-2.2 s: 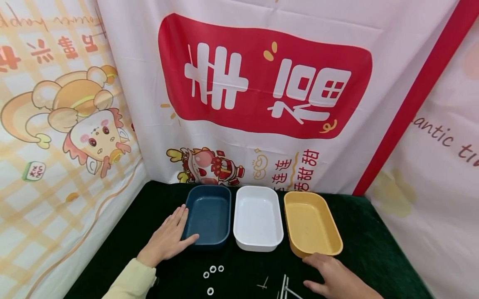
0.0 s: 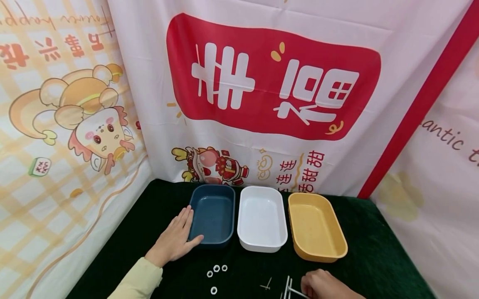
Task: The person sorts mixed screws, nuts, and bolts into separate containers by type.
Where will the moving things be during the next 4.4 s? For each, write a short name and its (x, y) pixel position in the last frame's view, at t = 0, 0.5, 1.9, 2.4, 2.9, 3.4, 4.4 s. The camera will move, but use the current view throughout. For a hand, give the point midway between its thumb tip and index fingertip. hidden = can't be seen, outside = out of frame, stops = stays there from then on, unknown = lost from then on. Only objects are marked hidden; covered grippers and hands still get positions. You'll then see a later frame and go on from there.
long silver bolt: (298, 292) (292, 279) (243, 211) (226, 205) (216, 207) (220, 208) (220, 208)
right hand: (299, 298) (295, 285) (247, 216) (229, 208) (219, 211) (220, 203) (255, 216)

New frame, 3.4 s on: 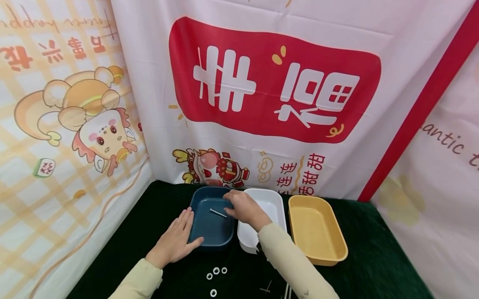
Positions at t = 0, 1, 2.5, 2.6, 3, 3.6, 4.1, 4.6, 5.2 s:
long silver bolt: (290, 293) (290, 293) (290, 293) (290, 293) (291, 291) (294, 291) (292, 290) (290, 288) (281, 248)
right hand: (220, 204) (255, 218) (287, 292) (285, 293) (286, 292) (287, 293) outside (295, 287) (289, 249)

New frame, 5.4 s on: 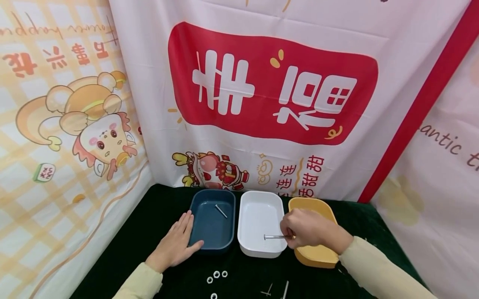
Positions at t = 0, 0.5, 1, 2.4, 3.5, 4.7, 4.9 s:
long silver bolt: (275, 237) (254, 212) (232, 206) (225, 209) stops
right hand: (283, 238) (262, 215) (241, 210) (227, 206) (260, 245) (281, 282) (281, 285)

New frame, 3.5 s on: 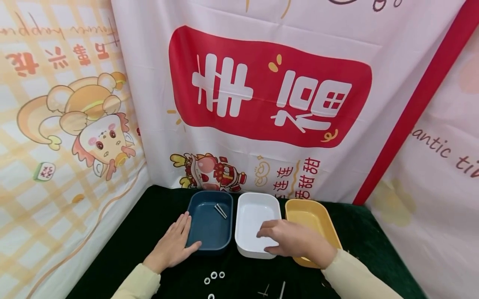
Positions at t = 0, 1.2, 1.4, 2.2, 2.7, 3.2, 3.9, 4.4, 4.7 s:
long silver bolt: (282, 291) (282, 291) (282, 291) (285, 292) (291, 294) (290, 279) (283, 245) (261, 221) (245, 211)
right hand: (257, 246) (277, 282) (278, 285) (281, 290) (290, 291) (293, 277) (288, 245) (269, 222) (254, 213)

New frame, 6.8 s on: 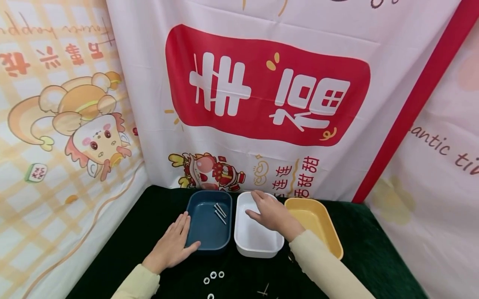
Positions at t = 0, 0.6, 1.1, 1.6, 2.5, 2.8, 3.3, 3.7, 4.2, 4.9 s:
right hand: (245, 202) (261, 218) (268, 230) (268, 234) unknown

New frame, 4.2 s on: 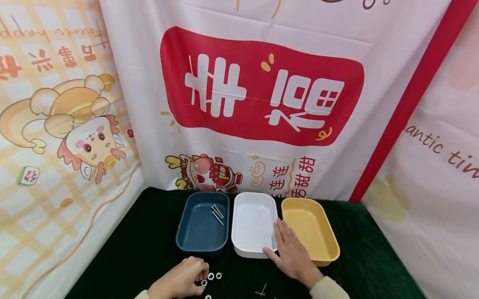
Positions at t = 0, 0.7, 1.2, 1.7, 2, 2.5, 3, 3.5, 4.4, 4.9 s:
silver hex nut: (204, 282) (204, 284) (216, 273) (229, 252) (236, 239) (246, 226) stops
left hand: (202, 284) (202, 286) (213, 275) (226, 254) (233, 241) (243, 228) (248, 219) (236, 227) (212, 264) (207, 276)

